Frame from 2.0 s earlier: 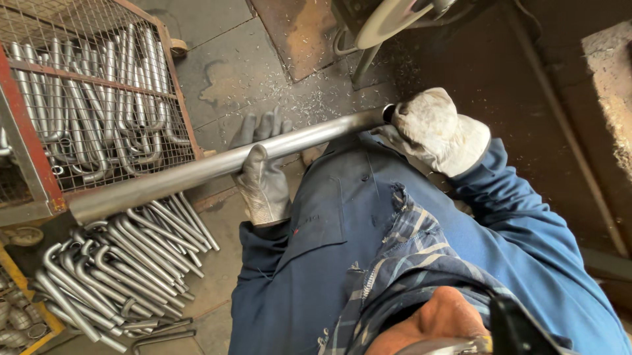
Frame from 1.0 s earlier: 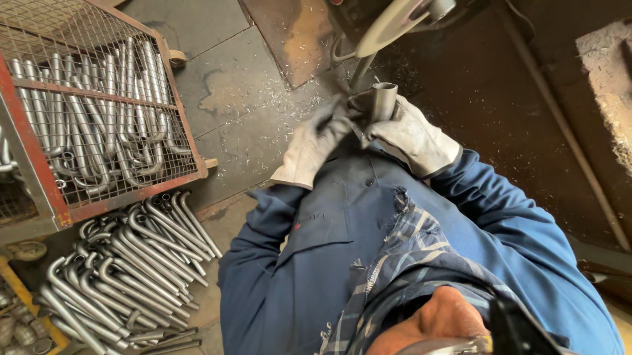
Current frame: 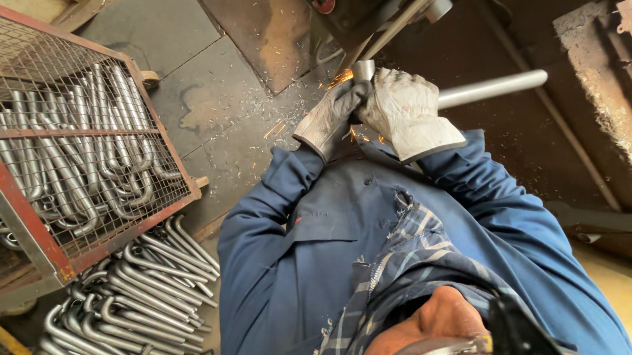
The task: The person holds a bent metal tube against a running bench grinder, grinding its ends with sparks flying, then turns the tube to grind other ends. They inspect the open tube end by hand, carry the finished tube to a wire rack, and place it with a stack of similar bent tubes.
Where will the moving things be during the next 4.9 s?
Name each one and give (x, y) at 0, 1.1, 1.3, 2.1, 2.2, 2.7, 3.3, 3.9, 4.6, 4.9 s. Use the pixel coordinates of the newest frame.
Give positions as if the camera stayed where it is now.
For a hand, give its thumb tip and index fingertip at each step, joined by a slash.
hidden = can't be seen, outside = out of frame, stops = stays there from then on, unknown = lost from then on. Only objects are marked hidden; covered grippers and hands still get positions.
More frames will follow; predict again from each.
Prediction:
bent steel tube: (444, 98) (386, 95) (373, 102) (348, 128) (341, 138) (313, 159) (292, 161) (279, 162) (263, 64) (274, 71)
left hand: (362, 89)/(371, 88) (341, 102)/(334, 95) (322, 127)/(324, 125) (298, 122)/(312, 131) (303, 139)/(318, 143) (236, 183)/(244, 155) (219, 195)/(226, 169) (205, 197)/(210, 168) (108, 60)/(115, 34) (140, 38)/(146, 28)
right hand: (364, 100)/(387, 81) (348, 126)/(360, 107) (348, 151)/(349, 129) (390, 177)/(374, 148) (399, 177)/(377, 147) (403, 108)/(383, 106) (368, 97)/(347, 91) (368, 88)/(352, 93) (366, 81)/(346, 93) (369, 80)/(367, 95)

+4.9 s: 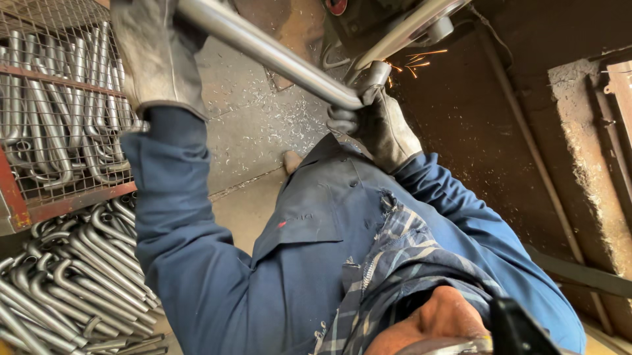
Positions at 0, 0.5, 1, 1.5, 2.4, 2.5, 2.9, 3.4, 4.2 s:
bent steel tube: (276, 59) (234, 124) (271, 159) (258, 152) (214, 206) (219, 219) (234, 266) (198, 287) (257, 198)
left hand: outside (156, 112)/(168, 98) (190, 182)/(194, 150) (174, 177)/(186, 144) (156, 264)/(149, 230) (167, 277)/(161, 244) (207, 326)/(193, 303) (159, 354)/(146, 328) (188, 236)/(191, 193)
right hand: (367, 87)/(362, 101) (357, 107)/(352, 116) (369, 100)/(360, 103) (370, 105)/(357, 103) (293, 148)/(275, 79) (290, 154)/(269, 86) (268, 163)/(243, 152) (239, 165)/(227, 160) (341, 140)/(328, 126)

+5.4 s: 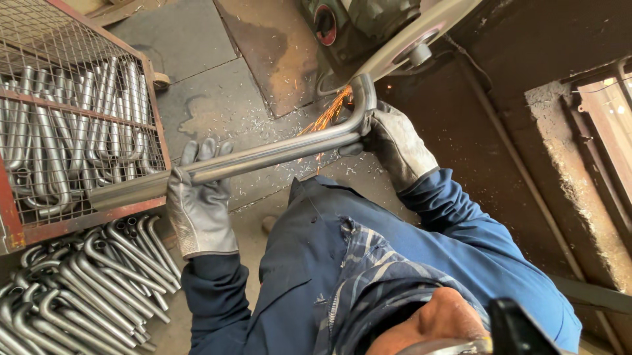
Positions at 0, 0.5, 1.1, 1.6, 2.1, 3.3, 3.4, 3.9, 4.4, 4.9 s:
bent steel tube: (252, 159) (215, 191) (187, 265) (177, 335) (116, 349) outside stops
left hand: (174, 172)/(192, 146) (140, 229)/(143, 190) (125, 346)/(125, 320) outside outside outside outside outside outside outside
right hand: (361, 144)/(352, 105) (315, 152)/(301, 101) (211, 188)/(165, 161) (71, 203)/outside (62, 224)/outside outside outside (65, 208)/(34, 174) (29, 180)/(10, 175) outside

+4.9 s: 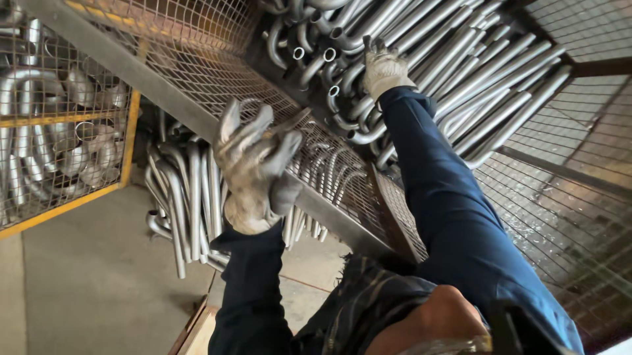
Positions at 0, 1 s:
bent steel tube: (400, 41) (437, 58)
right hand: (359, 68)/(364, 21) (399, 79)/(410, 61)

